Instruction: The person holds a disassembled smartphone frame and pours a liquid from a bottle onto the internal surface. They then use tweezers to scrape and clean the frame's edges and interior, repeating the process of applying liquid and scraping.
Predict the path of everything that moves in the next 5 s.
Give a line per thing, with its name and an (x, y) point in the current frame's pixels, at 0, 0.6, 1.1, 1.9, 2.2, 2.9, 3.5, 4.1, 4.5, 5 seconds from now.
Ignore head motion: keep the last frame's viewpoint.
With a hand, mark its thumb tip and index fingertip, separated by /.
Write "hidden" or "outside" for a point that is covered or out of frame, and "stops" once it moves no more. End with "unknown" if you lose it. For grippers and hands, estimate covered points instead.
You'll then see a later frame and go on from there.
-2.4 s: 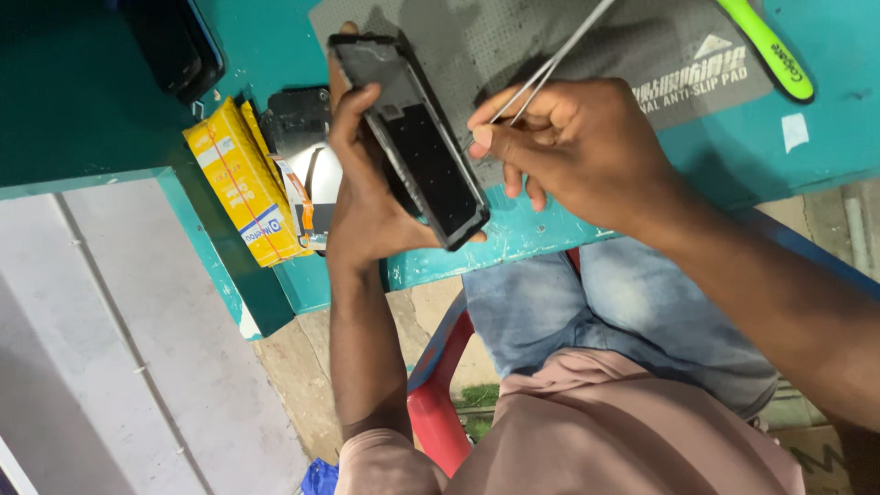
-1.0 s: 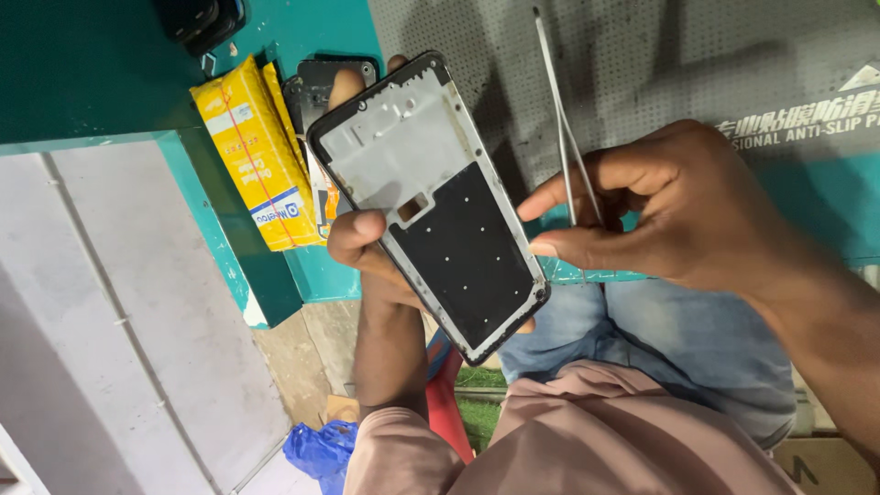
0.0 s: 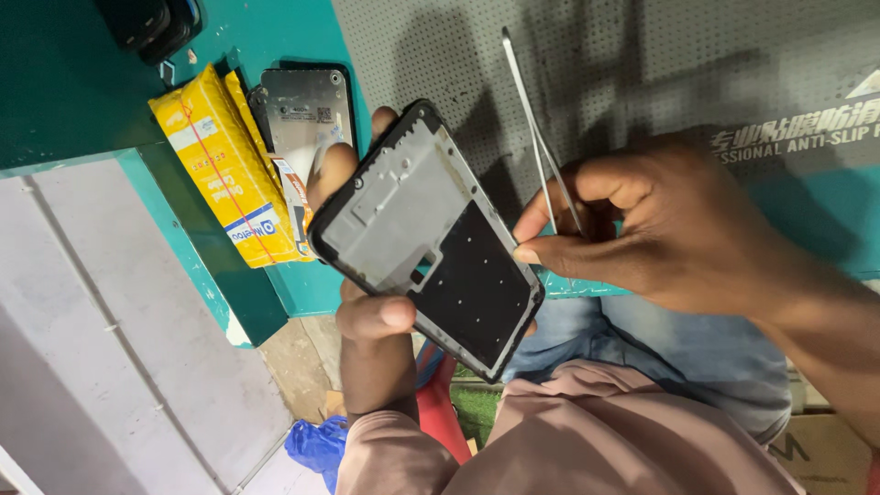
smartphone frame: (429, 242) (421, 246) (442, 243) (417, 250) (413, 249) (466, 200) stops
metal tweezers: (533, 135) (556, 126) (560, 126) (558, 132) (566, 138) (696, 218) (568, 183) (559, 166) (565, 162) (573, 161)
left hand: (400, 301)/(368, 172) (388, 307)/(333, 154) (427, 325)/(359, 161) (377, 305)/(319, 146) (354, 268)/(337, 121) (421, 194)/(462, 80) (433, 189)/(477, 90) (435, 183)/(474, 94) (438, 180)/(474, 96) (445, 171)/(477, 97)
right hand: (531, 258)/(532, 236) (533, 259)/(526, 234) (543, 249)/(543, 228) (545, 271)/(538, 245) (543, 286)/(536, 257) (538, 265)/(544, 230) (505, 254)/(510, 239) (506, 259)/(510, 240) (508, 258)/(512, 240) (509, 254)/(502, 235)

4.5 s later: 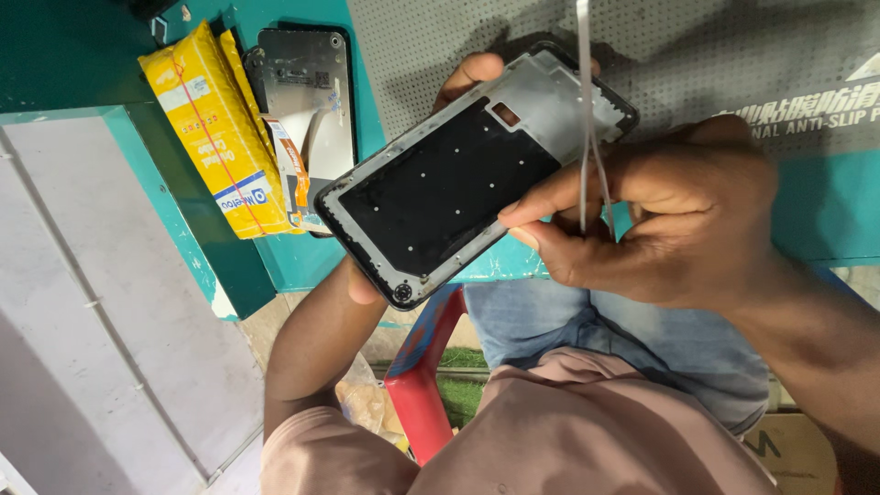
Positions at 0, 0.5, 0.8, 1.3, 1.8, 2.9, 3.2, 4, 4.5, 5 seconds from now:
smartphone frame: (477, 172) (476, 171) (474, 170) (460, 172) (477, 136) (462, 114) (453, 107) (460, 106) (465, 104) (463, 99)
metal tweezers: (588, 117) (597, 116) (595, 112) (601, 123) (811, 49) (704, 269) (657, 285) (640, 292) (632, 291) (638, 286)
left hand: (450, 144)/(490, 60) (457, 135)/(494, 61) (459, 132)/(492, 61) (468, 104)/(476, 54) (545, 265)/(433, 65) (544, 251)/(418, 49) (538, 248)/(405, 45) (547, 249)/(418, 40) (545, 248)/(417, 43) (546, 243)/(421, 34)
right hand: (521, 220)/(527, 199) (523, 215)/(518, 193) (518, 218)/(517, 192) (529, 222)/(528, 203) (621, 98)/(602, 56) (633, 228)/(630, 172) (601, 240)/(615, 212) (588, 252)/(600, 222) (577, 249)/(592, 225) (577, 246)/(597, 214)

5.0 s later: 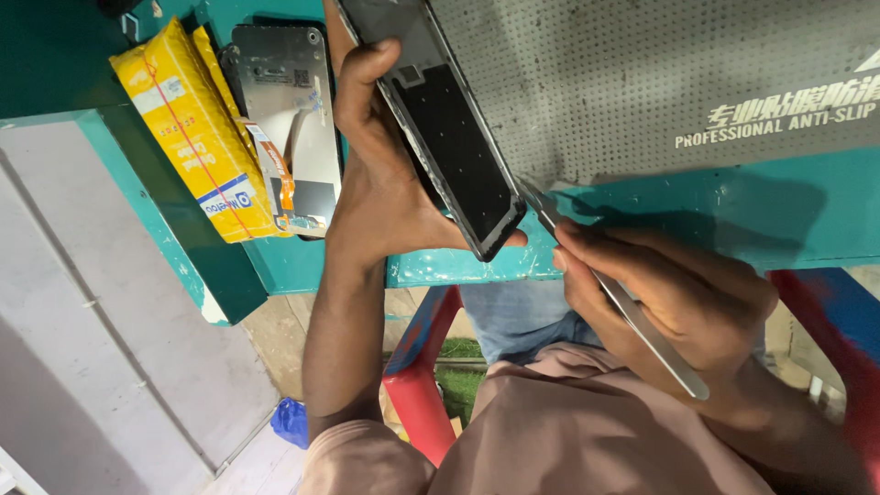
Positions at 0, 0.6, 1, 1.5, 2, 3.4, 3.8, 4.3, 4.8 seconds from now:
smartphone frame: (429, 107) (427, 103) (430, 105) (433, 103) (427, 104) (441, 61) stops
metal tweezers: (613, 290) (599, 263) (613, 280) (622, 291) (619, 300) (639, 272) (640, 278) (640, 254) (638, 262)
left hand: (526, 245)/(376, 47) (520, 243)/(368, 57) (519, 247)/(372, 63) (520, 242)/(374, 61) (527, 241)/(373, 55) (516, 216)/outside (518, 214)/(380, 1) stops
right hand: (553, 251)/(569, 221) (544, 228)/(556, 201) (552, 239)/(564, 213) (563, 254)/(572, 227) (559, 263)/(568, 232) (557, 220)/(571, 191) (556, 232)/(573, 196) (557, 201)/(567, 173) (550, 198)/(559, 169)

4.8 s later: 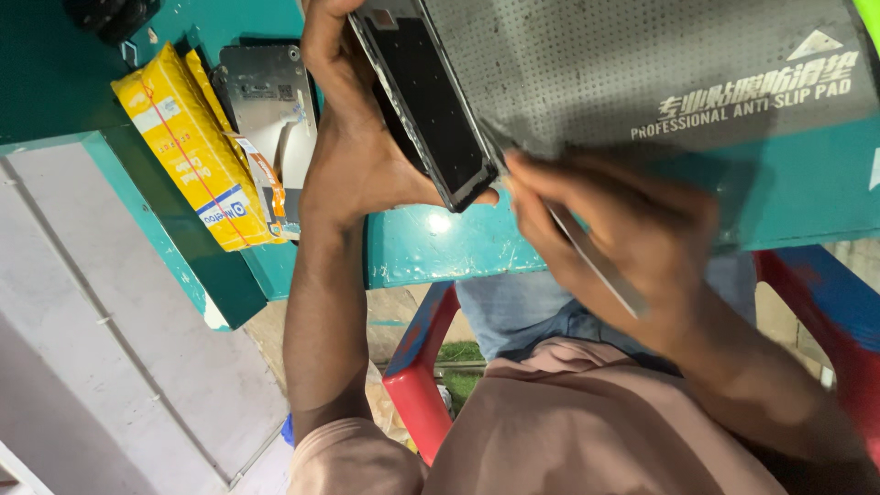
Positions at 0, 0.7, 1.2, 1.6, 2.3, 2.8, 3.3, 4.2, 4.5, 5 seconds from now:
smartphone frame: (408, 62) (404, 69) (406, 70) (389, 71) (345, 105) (337, 136) (347, 126) (364, 154) (358, 178) (372, 162)
metal tweezers: (564, 220) (560, 226) (573, 245) (574, 133) (504, 72) stops
green and black toothbrush: (872, 16) (872, 16) (872, 16) (872, 16) outside (592, 157) (640, 229) (623, 89) (706, 156) outside
left hand: (493, 201)/(342, 9) (492, 206)/(336, 17) (491, 207)/(339, 22) (482, 218)/(300, 19) (471, 264)/(218, 57) (459, 296)/(206, 63) (471, 278)/(213, 62) (454, 303)/(252, 92) (436, 318)/(242, 108) (431, 328)/(254, 77)
right hand: (508, 182)/(511, 153) (511, 189)/(517, 160) (523, 209)/(527, 175) (564, 105)/(534, 53) (803, 53)/outside (542, 161)/(471, 153) (615, 223)/(557, 198) (558, 70)/(468, 47) (581, 111)/(526, 78) outside

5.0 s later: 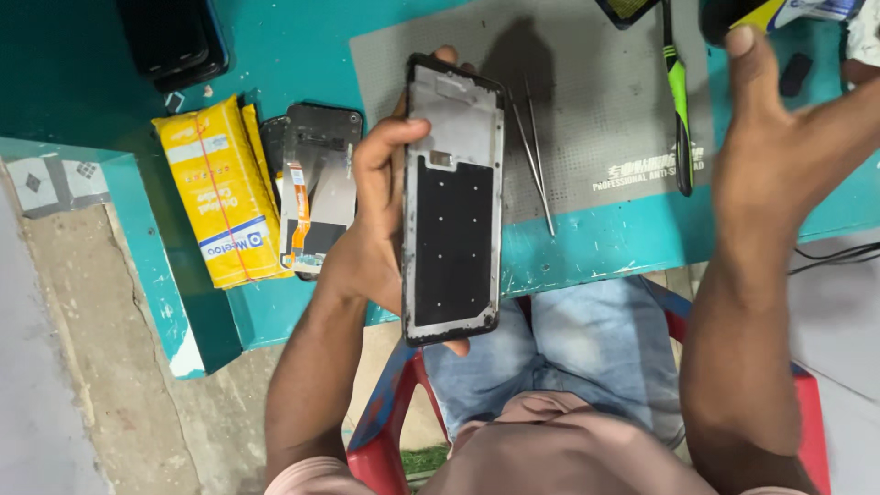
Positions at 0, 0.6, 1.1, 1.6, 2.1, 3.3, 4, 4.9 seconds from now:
smartphone frame: (454, 195) (458, 196) (461, 199) (461, 205) (457, 202) (461, 194) (455, 180) (443, 168)
dark bottle with yellow and white label: (749, 14) (721, 8) outside outside (631, 7) (632, 11) (618, 26) (607, 36)
left hand: (459, 345)/(414, 127) (463, 348)/(419, 141) (462, 348)/(437, 133) (460, 350)/(434, 137) (465, 346)/(433, 136) (464, 339)/(433, 133) (466, 323)/(419, 122) (465, 312)/(402, 115)
right hand: (737, 75)/(827, 41) (659, 69)/outside (593, 39)/outside (597, 36)/(595, 12) (585, 47)/(589, 22) (606, 56)/(582, 30) (594, 56)/(561, 46) (578, 74)/(550, 63)

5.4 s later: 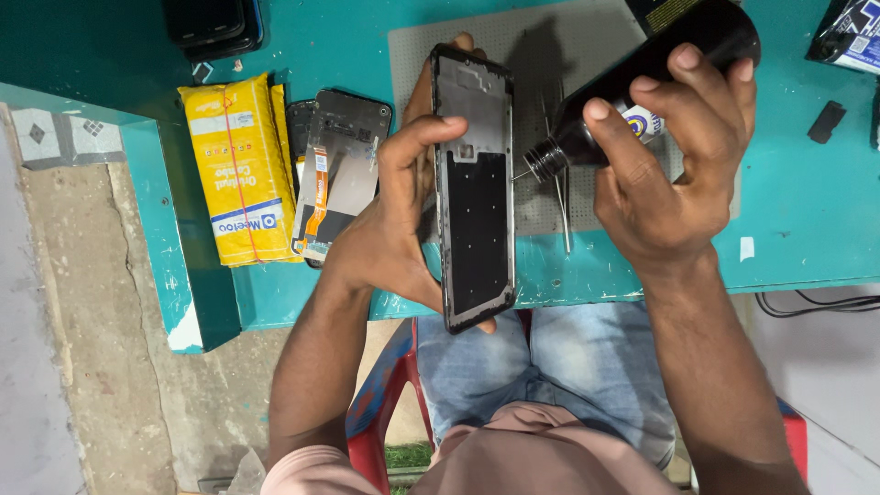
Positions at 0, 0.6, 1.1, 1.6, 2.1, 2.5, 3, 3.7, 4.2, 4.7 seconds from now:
smartphone frame: (473, 183) (464, 166) (456, 159) (446, 147) (440, 140) (431, 132) (422, 122) (449, 136) (459, 146) (460, 143)
metal tweezers: (561, 186) (561, 186) (561, 186) (561, 186) (561, 186) (561, 186) (561, 186) (561, 186) (543, 182) (600, 227)
dark bottle with yellow and white label: (646, 91) (641, 97) (634, 100) (632, 102) (629, 104) (624, 108) (619, 113) (658, 58) (645, 80) (645, 80)
left hand: (481, 330)/(446, 125) (484, 316)/(428, 106) (481, 311)/(428, 98) (484, 295)/(405, 87) (484, 289)/(395, 82) (480, 282)/(381, 75) (480, 273)/(368, 68) (485, 257)/(424, 65) (480, 259)/(454, 83) (483, 259)/(456, 85)
right hand: (613, 122)/(584, 117) (606, 127)/(575, 129) (605, 129)/(570, 135) (603, 130)/(568, 136) (595, 133)/(565, 139) (595, 135)/(562, 144) (580, 140)/(555, 149) (607, 98)/(702, 19) (546, 228)/(586, 199) (590, 233)/(610, 229)

